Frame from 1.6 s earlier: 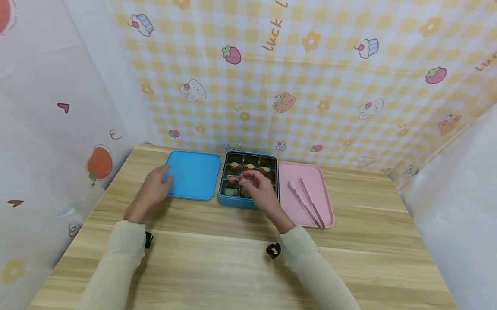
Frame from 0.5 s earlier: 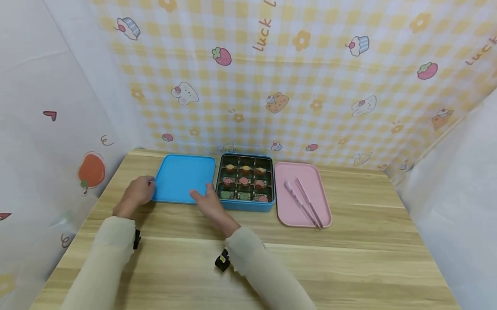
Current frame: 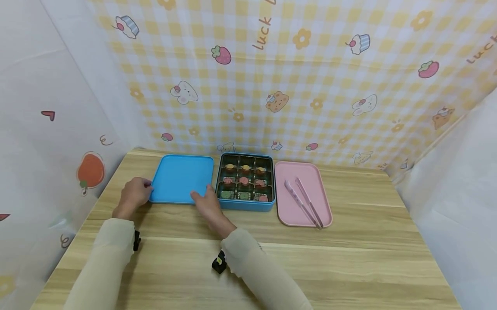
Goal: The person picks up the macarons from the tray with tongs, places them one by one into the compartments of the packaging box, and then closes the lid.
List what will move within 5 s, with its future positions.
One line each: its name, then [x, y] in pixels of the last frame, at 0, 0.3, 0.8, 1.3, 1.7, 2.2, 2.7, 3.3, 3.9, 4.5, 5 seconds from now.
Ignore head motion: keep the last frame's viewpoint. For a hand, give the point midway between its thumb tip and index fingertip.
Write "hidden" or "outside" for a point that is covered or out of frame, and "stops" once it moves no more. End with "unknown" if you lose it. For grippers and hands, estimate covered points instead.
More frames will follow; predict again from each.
blue square box lid: [182, 179] [180, 179] [173, 177] [175, 172] [182, 173] [190, 173] [200, 170] [213, 169] [226, 168] [234, 166] [237, 163]
left hand: [145, 185] [141, 187] [134, 185] [136, 182] [144, 181] [152, 180] [164, 178] [176, 177] [190, 175] [200, 176] [202, 172]
right hand: [197, 187] [197, 188] [193, 189] [195, 185] [205, 186] [215, 186] [227, 185] [239, 184] [252, 183] [261, 181] [264, 179]

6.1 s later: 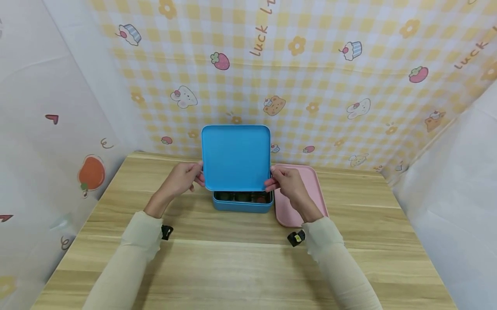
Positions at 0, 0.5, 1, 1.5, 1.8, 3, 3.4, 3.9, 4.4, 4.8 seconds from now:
blue square box lid: [236, 158] [238, 157] [240, 157] [243, 158] [239, 158] [242, 170] [243, 174] stops
left hand: [199, 172] [200, 170] [201, 163] [205, 162] [203, 161] [208, 158] [211, 162] [212, 160] [214, 161] [214, 166]
right hand: [267, 175] [267, 172] [270, 168] [269, 168] [270, 168] [271, 164] [271, 163] [269, 164] [267, 166] [265, 170]

